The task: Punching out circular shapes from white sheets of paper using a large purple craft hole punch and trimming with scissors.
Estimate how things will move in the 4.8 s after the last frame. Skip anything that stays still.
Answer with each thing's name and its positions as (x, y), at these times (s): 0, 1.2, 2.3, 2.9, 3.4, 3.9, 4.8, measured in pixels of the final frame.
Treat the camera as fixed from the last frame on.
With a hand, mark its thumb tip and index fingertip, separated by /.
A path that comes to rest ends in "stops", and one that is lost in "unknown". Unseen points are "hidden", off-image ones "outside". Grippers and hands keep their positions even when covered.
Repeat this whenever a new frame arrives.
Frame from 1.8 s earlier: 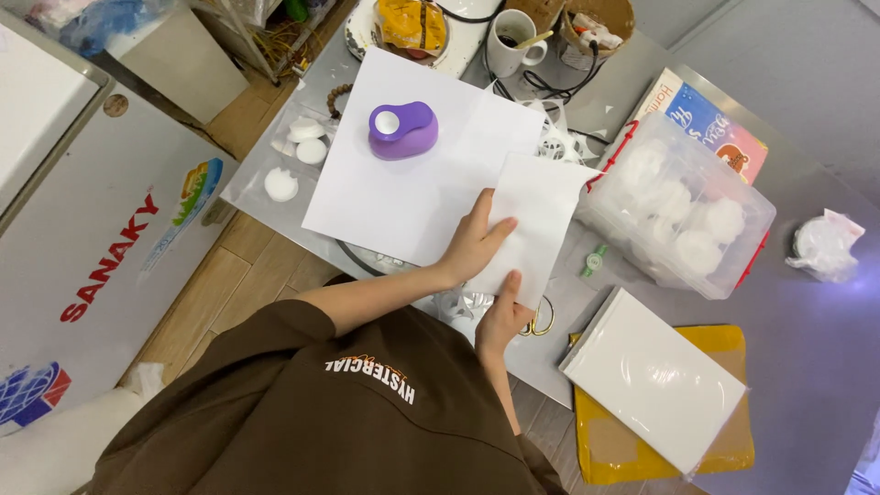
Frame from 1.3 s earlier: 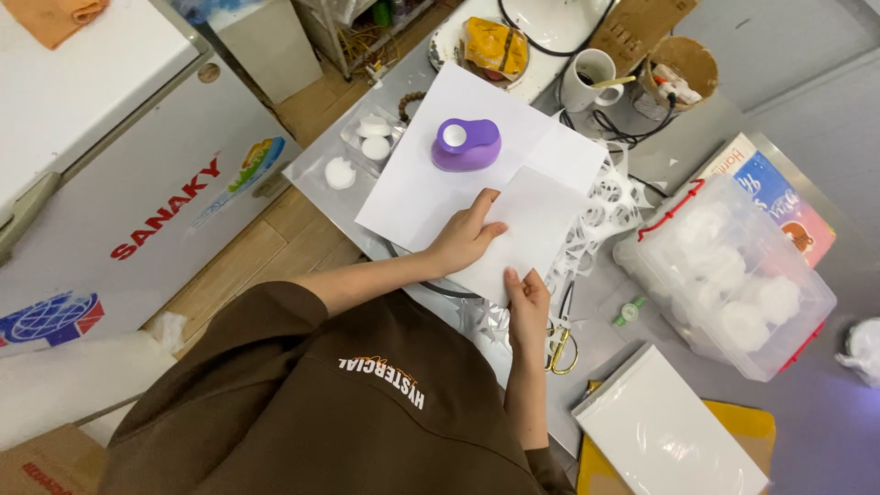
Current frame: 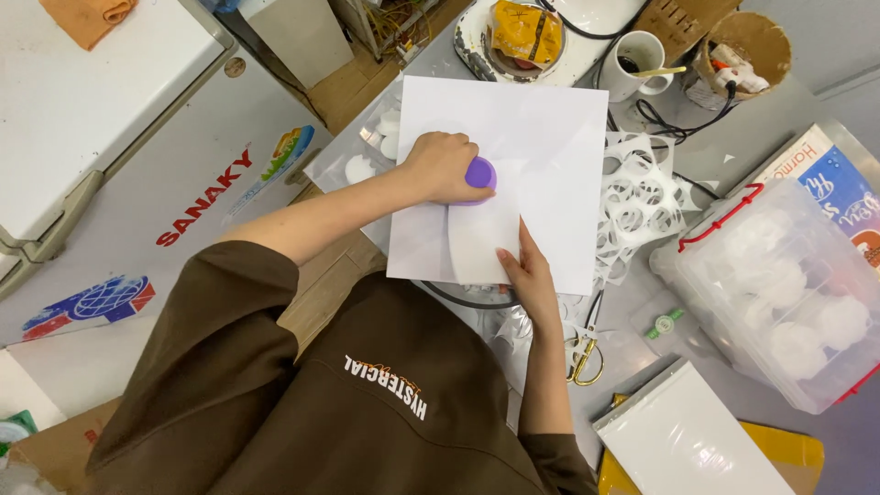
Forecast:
purple craft hole punch: (470, 177) (478, 133) (471, 139) (471, 146) (477, 148) (484, 142) (477, 158)
small white paper sheet: (485, 224) (495, 184) (486, 156) (490, 116) (490, 109) (520, 140) (525, 233)
large white paper sheet: (499, 183) (501, 155) (501, 155) (501, 155) (501, 155) (497, 160) (481, 182)
left hand: (487, 196)/(465, 164) (490, 160)/(502, 103) (482, 166)/(485, 123) (486, 171)/(492, 119) (487, 170)/(486, 133) (506, 172)/(518, 115) (497, 219)/(496, 218)
right hand: (499, 251)/(513, 215) (497, 212)/(521, 179) (495, 186)/(518, 155) (509, 150)/(528, 117) (512, 147)/(529, 113) (561, 166)/(573, 134) (555, 269)/(581, 247)

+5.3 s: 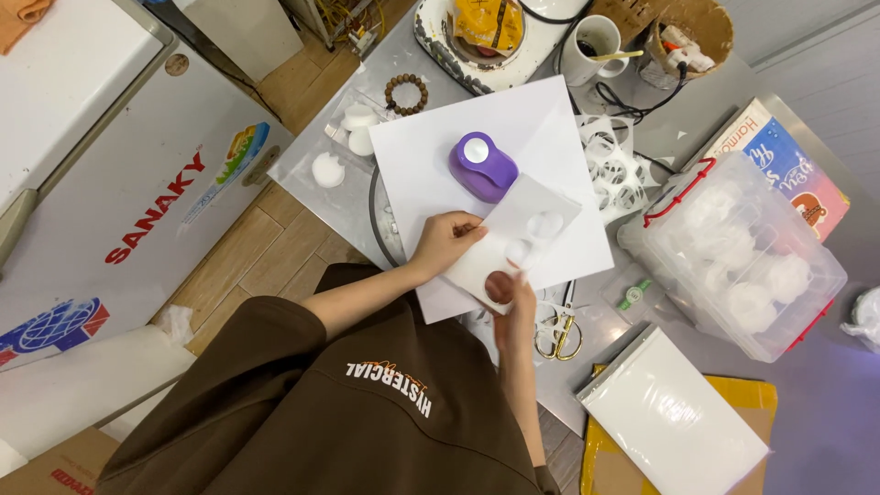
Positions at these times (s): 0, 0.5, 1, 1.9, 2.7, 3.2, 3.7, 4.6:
purple craft hole punch: (483, 166) (483, 166) (483, 166) (480, 176) (487, 169) (498, 156) (499, 163) (499, 166)
small white paper sheet: (513, 243) (524, 240) (526, 238) (534, 221) (497, 217) (500, 211) (515, 194) (501, 196)
large white paper sheet: (491, 199) (491, 199) (491, 199) (493, 198) (503, 187) (514, 173) (503, 178) (507, 184)
left hand: (484, 231)/(482, 227) (494, 232)/(491, 228) (488, 233)/(491, 207) (518, 153)/(517, 140) (532, 163)/(489, 150) (515, 143)/(499, 141) (526, 147)/(517, 118) (526, 149)/(511, 130)
right hand: (507, 272)/(503, 267) (519, 254)/(520, 248) (508, 254)/(514, 245) (525, 234)/(529, 226) (499, 227)/(503, 214) (506, 220)/(509, 207) (518, 206)/(524, 193) (504, 220)/(519, 207)

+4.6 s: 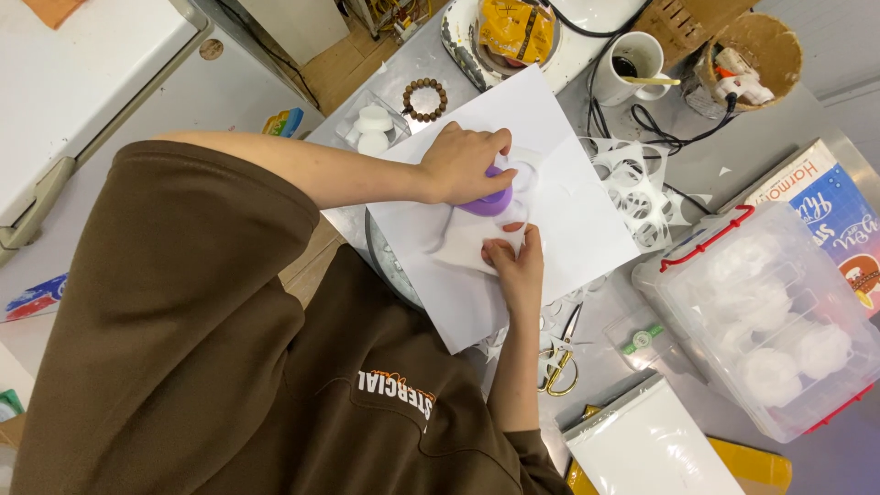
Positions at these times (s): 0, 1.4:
small white paper sheet: (488, 219) (503, 193)
left hand: (512, 174)/(500, 152) (507, 166)/(510, 136)
right hand: (487, 244)/(506, 233) (503, 217)/(528, 205)

